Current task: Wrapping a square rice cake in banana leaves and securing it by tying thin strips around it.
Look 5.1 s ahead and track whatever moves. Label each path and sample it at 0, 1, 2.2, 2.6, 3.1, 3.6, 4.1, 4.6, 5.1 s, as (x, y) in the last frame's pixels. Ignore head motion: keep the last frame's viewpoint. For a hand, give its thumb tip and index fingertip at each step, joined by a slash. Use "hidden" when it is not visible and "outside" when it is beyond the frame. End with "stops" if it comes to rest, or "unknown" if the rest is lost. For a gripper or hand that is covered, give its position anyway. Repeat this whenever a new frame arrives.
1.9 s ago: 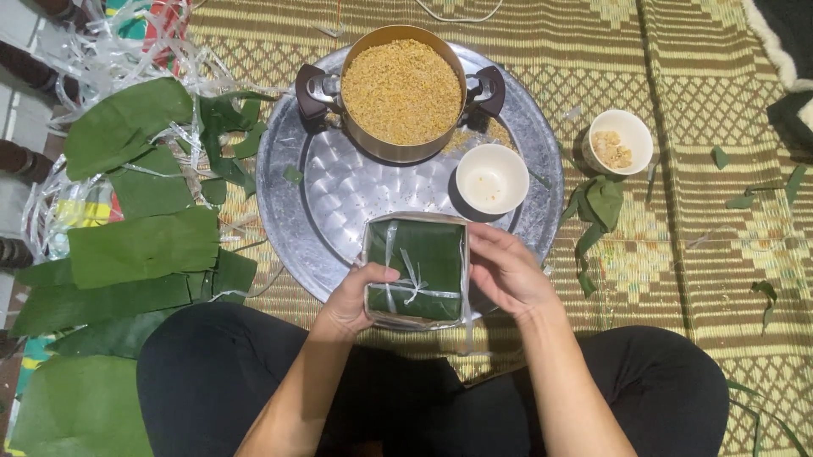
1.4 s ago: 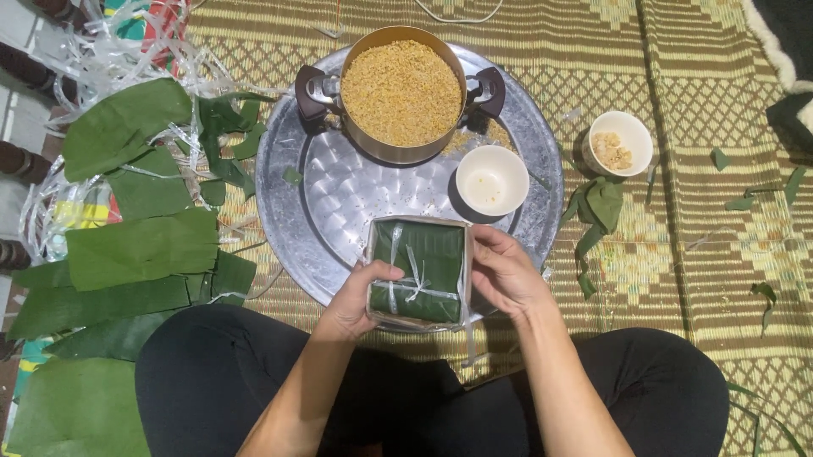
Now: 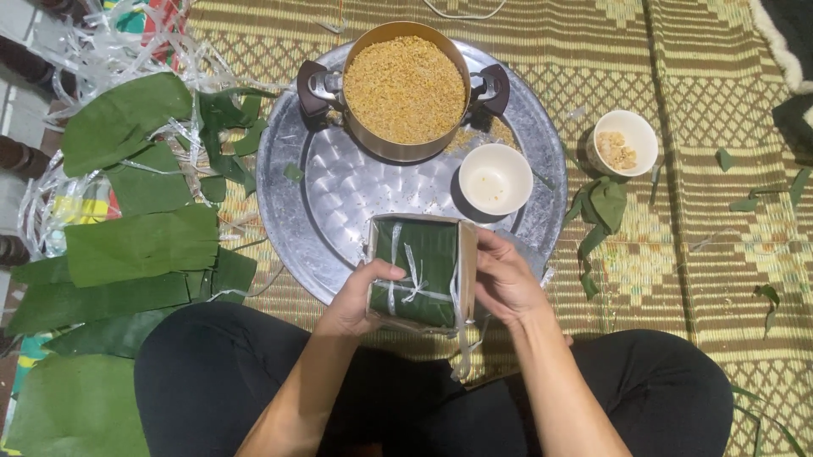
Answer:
square leaf-wrapped rice cake: (418, 273) (425, 278) (433, 301) (430, 293) (428, 286) (402, 283) (401, 285) (410, 290) (402, 285)
thin white tying strip: (464, 353) (493, 324) (484, 369) (479, 360) (436, 358) (419, 392) (421, 383) (416, 388) (414, 385)
left hand: (401, 271)/(412, 260) (404, 273)/(410, 249) (408, 252)/(408, 264) (400, 249)/(410, 256) (398, 241)/(407, 238) (360, 234)/(388, 238) (346, 242)/(383, 221) (362, 246)/(405, 220) (363, 242)/(406, 226)
right hand: (470, 255)/(469, 233) (489, 224)/(487, 222) (449, 248)/(436, 242) (448, 246)/(436, 240) (441, 242)/(430, 238) (410, 245)/(407, 240) (408, 241)/(403, 238) (417, 244)/(420, 239) (409, 249)/(400, 236)

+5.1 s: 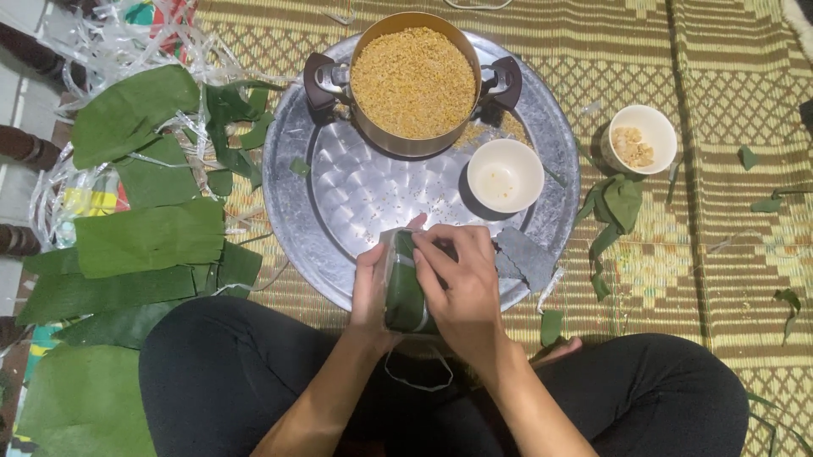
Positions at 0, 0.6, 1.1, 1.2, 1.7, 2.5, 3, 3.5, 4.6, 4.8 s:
square leaf-wrapped rice cake: (409, 284) (409, 284) (413, 279) (414, 279) (414, 278) (413, 279) (416, 279) (415, 262) (388, 211) (388, 213)
thin white tying strip: (419, 386) (417, 384) (423, 382) (423, 383) (421, 383) (426, 380) (422, 382) (418, 374) (387, 345) (387, 345)
left hand: (372, 240)/(415, 225) (390, 231)/(433, 237) (389, 232)/(434, 237) (391, 234)/(432, 239) (393, 237)/(429, 247) (399, 239)/(431, 247) (411, 233)/(417, 235) (424, 230)/(410, 210) (407, 201)/(394, 170) (404, 203)/(392, 172)
right hand: (417, 249)/(408, 235) (396, 259)/(408, 244) (389, 268)/(412, 240) (385, 272)/(412, 243) (389, 280)/(411, 244) (420, 249)/(409, 239) (422, 249)/(419, 234) (434, 232)/(429, 224) (417, 232)/(426, 212) (425, 208)/(427, 189)

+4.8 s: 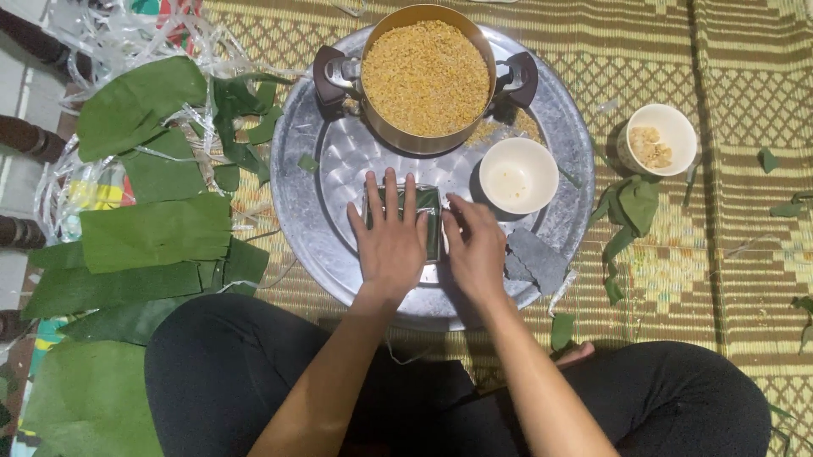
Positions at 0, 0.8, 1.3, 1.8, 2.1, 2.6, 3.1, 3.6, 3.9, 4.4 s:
square leaf-wrapped rice cake: (406, 222) (412, 242) (427, 260) (455, 275) (455, 275) (455, 275) (455, 275) (455, 275) (454, 270) (456, 248)
thin white tying strip: (400, 359) (443, 226) (472, 248) (488, 251) (493, 251) (486, 245) (509, 227) (479, 215) (485, 225) (448, 257)
left hand: (422, 211)/(410, 177) (404, 273)/(408, 260) (405, 263)/(400, 271) (406, 268)/(412, 260) (396, 266)/(401, 254) (404, 267)/(408, 261) (410, 263)/(416, 251) (427, 264)/(431, 253) (455, 283)/(446, 267) (424, 270)/(426, 253)
right hand: (444, 216)/(447, 196) (458, 205)/(455, 203) (485, 239)/(480, 240) (502, 234)/(491, 233) (506, 231)/(498, 229) (498, 227)/(490, 223) (520, 212)/(509, 211) (484, 222)/(498, 207) (480, 224)/(485, 219) (468, 250)/(464, 238)

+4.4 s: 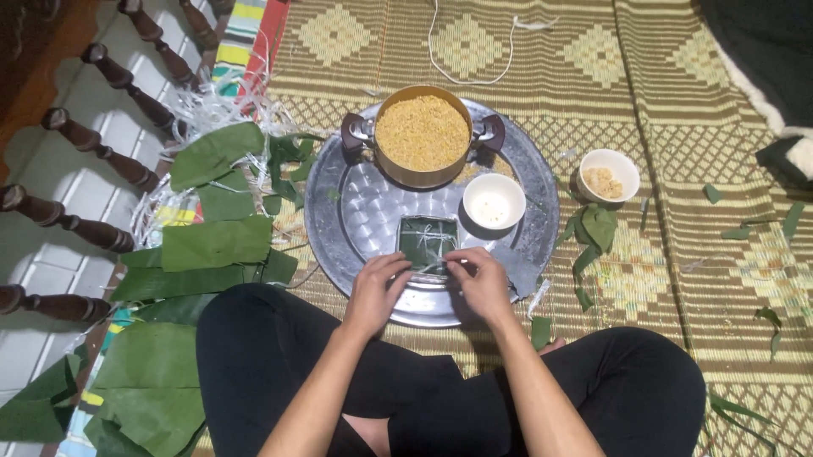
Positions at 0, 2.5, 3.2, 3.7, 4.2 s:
thin white tying strip: (429, 267) (404, 286) (373, 269) (396, 264) (431, 239)
left hand: (410, 275)/(412, 264) (406, 294)/(408, 279) (380, 272)/(385, 260) (396, 269)/(398, 260) (421, 247)/(428, 244)
right hand: (449, 267)/(445, 258) (544, 377)/(548, 349) (437, 268)/(443, 236) (455, 243)/(454, 246) (462, 244)/(460, 246)

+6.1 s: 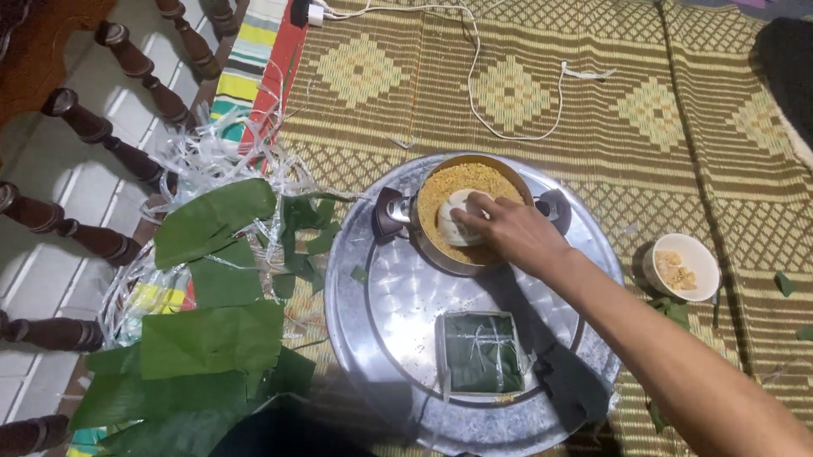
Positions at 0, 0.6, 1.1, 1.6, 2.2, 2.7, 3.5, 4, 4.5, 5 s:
square leaf-wrapped rice cake: (480, 354) (480, 354) (480, 354) (480, 354) (480, 354) (491, 335) (496, 332) (486, 330) (480, 328) (491, 328)
empty white floral bowl: (464, 218) (481, 192) (443, 212) (453, 192) stops
thin white tying strip: (446, 387) (446, 387) (446, 387) (446, 387) (426, 371) (503, 324) (500, 325) (514, 330) (513, 333) (506, 328)
right hand: (485, 229)/(457, 215) (482, 223)/(488, 179) (443, 243)/(460, 196) (543, 252)/(545, 242) (523, 340)/(515, 333) (533, 325)/(525, 328) (527, 333)/(521, 329) (533, 325)/(526, 325) (546, 324)/(540, 324) (513, 334)/(513, 311)

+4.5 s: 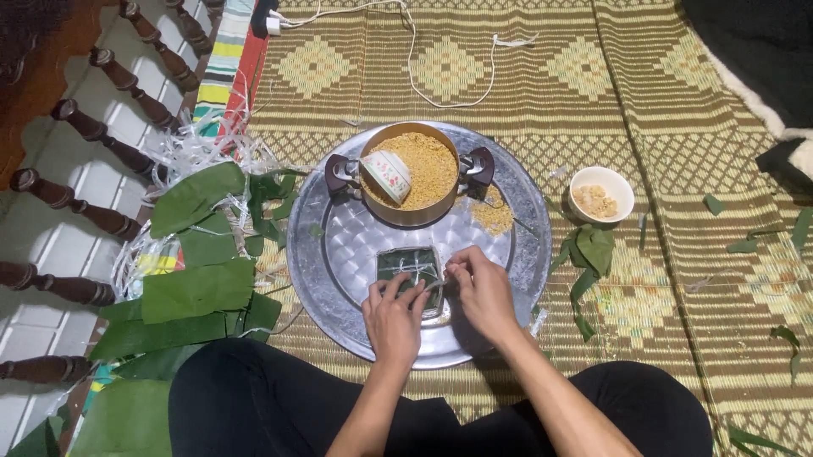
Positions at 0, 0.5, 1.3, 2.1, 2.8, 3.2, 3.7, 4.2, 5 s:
thin white tying strip: (434, 283) (425, 277) (407, 296) (421, 288) (421, 283) (416, 288) (411, 287) (411, 291) (408, 294)
left hand: (428, 295)/(425, 287) (423, 287)/(421, 280) (415, 304)/(403, 269) (411, 301)/(421, 299) (408, 289)/(407, 294) (409, 286)/(407, 287) (399, 285)/(394, 287) (387, 292)/(380, 297) (388, 300)/(390, 298)
right hand: (453, 268)/(450, 270) (428, 280)/(429, 262) (421, 303)/(412, 297) (425, 289)/(423, 292) (429, 301)/(429, 270) (424, 299)/(423, 294) (429, 289)/(426, 294) (439, 295)/(440, 302) (422, 284)/(417, 280)

